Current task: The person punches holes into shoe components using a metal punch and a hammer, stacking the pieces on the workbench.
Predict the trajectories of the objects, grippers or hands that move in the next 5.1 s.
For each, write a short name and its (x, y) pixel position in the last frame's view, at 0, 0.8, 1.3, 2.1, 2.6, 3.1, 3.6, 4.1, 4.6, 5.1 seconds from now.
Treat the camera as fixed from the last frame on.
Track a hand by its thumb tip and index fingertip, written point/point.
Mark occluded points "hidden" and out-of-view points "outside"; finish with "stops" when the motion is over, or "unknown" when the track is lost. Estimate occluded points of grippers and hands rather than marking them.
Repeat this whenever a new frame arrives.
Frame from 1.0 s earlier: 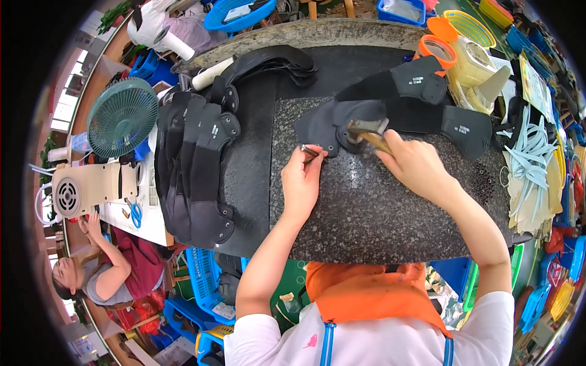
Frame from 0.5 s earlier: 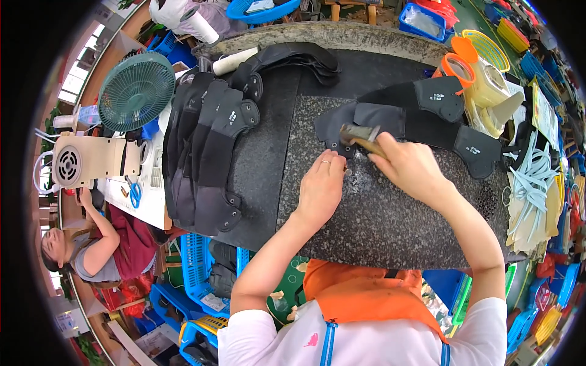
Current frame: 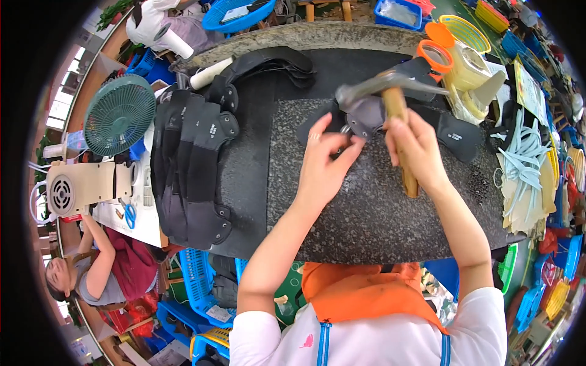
wooden-handled hammer: (396, 112) (402, 152) (509, 134) (433, 155) (429, 153) (399, 160) (410, 182) (369, 184) (395, 180) (402, 160)
metal punch: (345, 134) (363, 142) (371, 145) (372, 132) (369, 129) (349, 119) (338, 111) (331, 112) (363, 92) (324, 125)
black fabric shoe piece: (417, 114) (320, 128) (321, 127) (321, 127) (321, 127) (317, 125) (352, 110) (343, 110) (211, 160) (211, 160)
black fabric shoe piece: (380, 82) (380, 82) (380, 82) (380, 82) (380, 82) (380, 82) (380, 82) (380, 82) (371, 96) (316, 133)
left hand: (356, 147)/(356, 142) (370, 149)/(373, 147) (378, 154)/(379, 151) (382, 141)/(381, 139) (378, 139)/(377, 135) (350, 132)/(345, 126) (348, 122)/(344, 121) (340, 121)/(336, 118) (366, 110)/(358, 103) (314, 138)/(309, 134)
right hand: (389, 122)/(389, 132) (400, 162)/(407, 158) (493, 163)/(482, 149) (436, 174)/(446, 169) (430, 172)/(444, 165) (406, 176)/(418, 169) (411, 200)/(415, 179) (376, 197)/(388, 187) (395, 198)/(405, 185) (406, 177)/(416, 170)

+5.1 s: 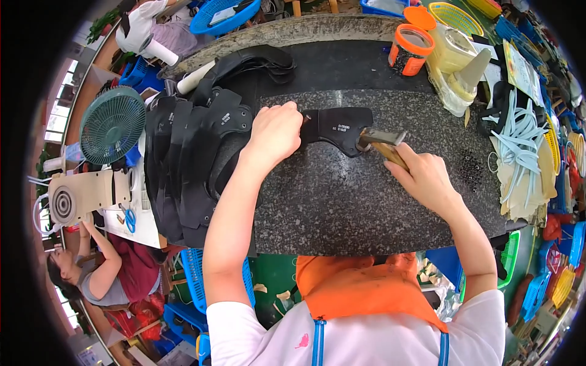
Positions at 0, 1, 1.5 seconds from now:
wooden-handled hammer: (386, 148) (496, 86) (391, 149)
metal punch: (305, 118) (357, 140) (344, 118)
left hand: (296, 131)/(291, 128) (357, 147)/(356, 141) (353, 125)/(355, 123)
right hand: (391, 166)/(402, 157) (440, 128)/(441, 113) (396, 165)/(409, 158)

